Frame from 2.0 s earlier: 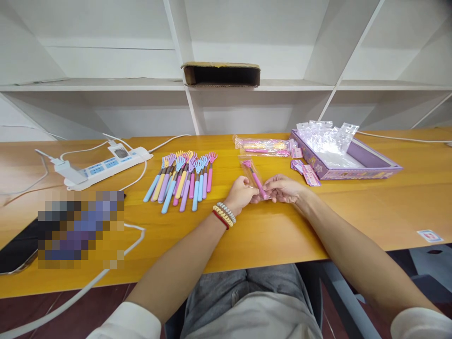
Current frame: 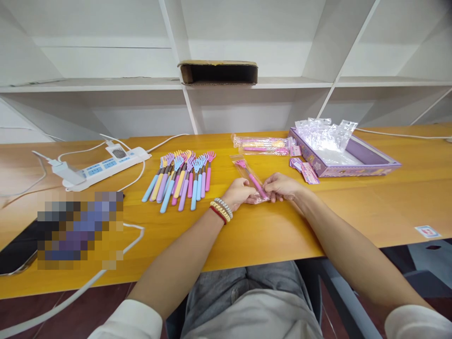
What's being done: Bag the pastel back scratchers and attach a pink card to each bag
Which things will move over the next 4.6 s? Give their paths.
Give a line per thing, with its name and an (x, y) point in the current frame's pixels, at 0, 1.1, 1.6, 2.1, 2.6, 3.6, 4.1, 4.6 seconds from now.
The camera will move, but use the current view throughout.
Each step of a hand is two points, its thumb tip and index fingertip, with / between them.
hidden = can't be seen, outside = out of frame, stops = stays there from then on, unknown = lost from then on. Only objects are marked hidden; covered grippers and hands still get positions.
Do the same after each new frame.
pink back scratcher in clear bag: (252, 179) (253, 189) (250, 201) (253, 205) (253, 205) (255, 214) (257, 223) (257, 225)
pink card: hidden hidden hidden (295, 162) (292, 163) (278, 165) (265, 175) (267, 169)
left hand: (257, 195)/(249, 185) (253, 189)/(247, 189) (252, 190)/(253, 185) (250, 180)/(251, 174) (254, 187)/(246, 173) (259, 196)/(250, 175) (254, 185)/(249, 180) (256, 187)/(250, 173)
right hand: (265, 193)/(264, 194) (270, 202)/(265, 206) (274, 185)/(271, 187) (296, 170)/(298, 168) (298, 173)/(301, 169) (279, 171)/(275, 157) (268, 180)/(260, 168) (265, 174)/(262, 163)

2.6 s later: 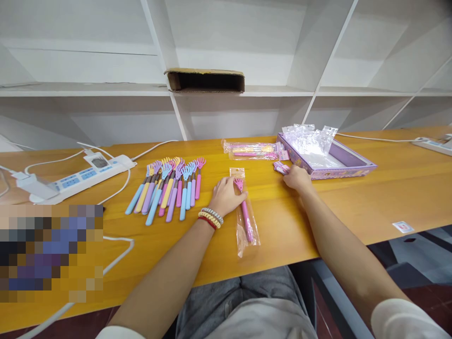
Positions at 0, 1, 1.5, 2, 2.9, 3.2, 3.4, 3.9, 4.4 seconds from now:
pink back scratcher in clear bag: (244, 211) (247, 221) (249, 229) (250, 231) (241, 230) (235, 229) stops
pink card: (281, 168) (268, 170) (255, 180) (257, 174) (255, 173) (254, 173) (254, 175) stops
left hand: (245, 193)/(236, 179) (250, 202)/(241, 181) (245, 191)/(240, 186) (247, 193)/(240, 179) (250, 194)/(249, 171) (250, 194)/(248, 171) (250, 194)/(246, 170) (249, 193)/(250, 182) (248, 194)/(251, 177)
right hand: (287, 177)/(290, 173) (269, 176)/(265, 162) (258, 185)/(250, 174) (255, 180)/(252, 168) (251, 178)/(253, 174) (251, 178)/(256, 175) (251, 179)/(257, 176) (251, 182)/(258, 180) (252, 184)/(260, 180)

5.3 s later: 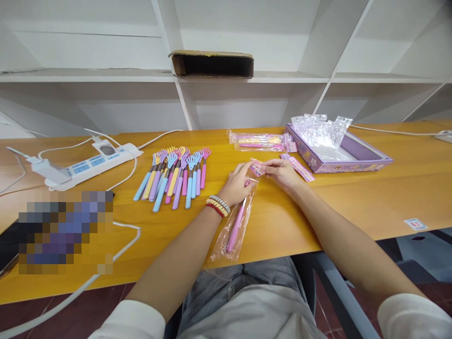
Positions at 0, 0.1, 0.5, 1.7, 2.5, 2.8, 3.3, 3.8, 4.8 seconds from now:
pink back scratcher in clear bag: (237, 219) (237, 219) (237, 220) (237, 218) (236, 219) (236, 218) (238, 220) (244, 221) (253, 185)
pink card: (258, 169) (258, 169) (257, 170) (256, 174) (253, 173) (252, 173) (248, 174) (249, 175) (278, 159)
left hand: (253, 183)/(256, 161) (253, 183)/(258, 161) (253, 183)/(256, 160) (252, 184)/(257, 168) (252, 182)/(252, 162) (252, 182)/(252, 165) (243, 174)/(247, 170) (245, 173)/(248, 172) (219, 211)/(231, 193)
right hand: (262, 169)/(262, 167) (261, 168)/(262, 167) (260, 170)/(262, 171) (260, 170)/(258, 169) (257, 174)/(258, 166) (256, 176)/(255, 177) (253, 178)/(248, 177) (255, 180)/(247, 177) (282, 163)/(279, 159)

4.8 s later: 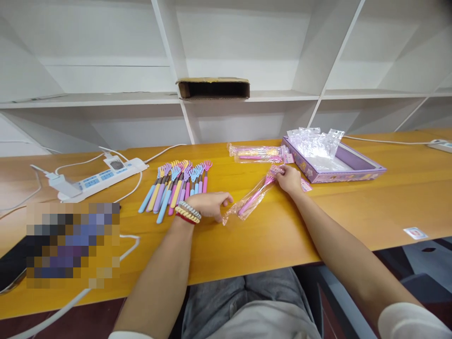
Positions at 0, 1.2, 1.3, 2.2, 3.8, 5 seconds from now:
pink back scratcher in clear bag: (253, 196) (258, 181) (256, 171) (258, 153) (258, 156) (258, 156)
pink card: (277, 170) (286, 162) (286, 158) (278, 149) (284, 155) (284, 155)
clear plastic bag: hidden hidden hidden hidden (330, 142) (229, 173)
left hand: (220, 222)/(232, 204) (238, 193)/(233, 194) (233, 178)/(230, 177) (245, 148)/(245, 151) (250, 198)/(246, 186) (237, 183)/(235, 178)
right hand: (280, 174)/(277, 170) (285, 170)/(285, 167) (286, 167)/(290, 160) (273, 155)/(279, 154) (321, 154)/(328, 153) (242, 184)/(245, 182)

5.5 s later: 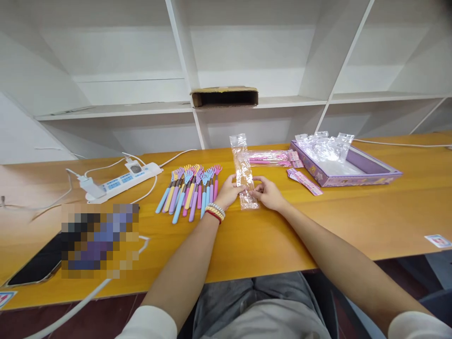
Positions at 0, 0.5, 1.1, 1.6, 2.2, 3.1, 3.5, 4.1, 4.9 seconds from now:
clear plastic bag: (244, 171) (239, 170) (240, 177) (237, 180) (242, 179) (243, 177) (243, 177) (240, 178) (240, 178)
pink back scratcher: (216, 182) (216, 182) (216, 182) (216, 174) (223, 178) (271, 171) (270, 179) (273, 180) (276, 182)
left hand: (248, 186)/(240, 175) (245, 185)/(229, 169) (245, 193)/(243, 187) (225, 184)/(218, 180) (224, 183)/(218, 184) (246, 187)/(247, 183) (252, 194)/(248, 191) (259, 198)/(246, 193) (257, 200)/(248, 190)
right hand: (249, 193)/(250, 181) (252, 196)/(248, 187) (254, 192)/(249, 194) (247, 203)/(247, 198) (249, 199)/(247, 189) (267, 170)/(265, 178) (269, 182)/(270, 180) (273, 182)/(273, 180) (297, 179)/(302, 174)

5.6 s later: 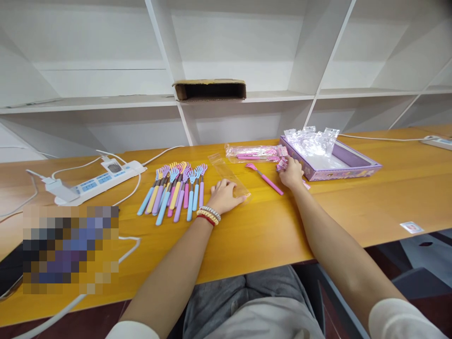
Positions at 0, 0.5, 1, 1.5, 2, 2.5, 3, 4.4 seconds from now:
pink back scratcher: (266, 178) (266, 178) (263, 176) (262, 166) (251, 167) (232, 168) (231, 168) (227, 165)
left hand: (246, 196)/(237, 187) (248, 198)/(238, 188) (247, 198)/(238, 188) (234, 178)/(235, 180) (235, 177)/(234, 174) (219, 168)/(214, 166) (207, 161)/(209, 166) (157, 166)/(148, 168)
right hand: (282, 170)/(285, 158) (281, 171)/(282, 162) (262, 175)/(266, 175) (259, 166)/(261, 170) (262, 162)/(259, 167) (256, 167)/(255, 171) (255, 166)/(257, 172) (305, 156)/(310, 155)

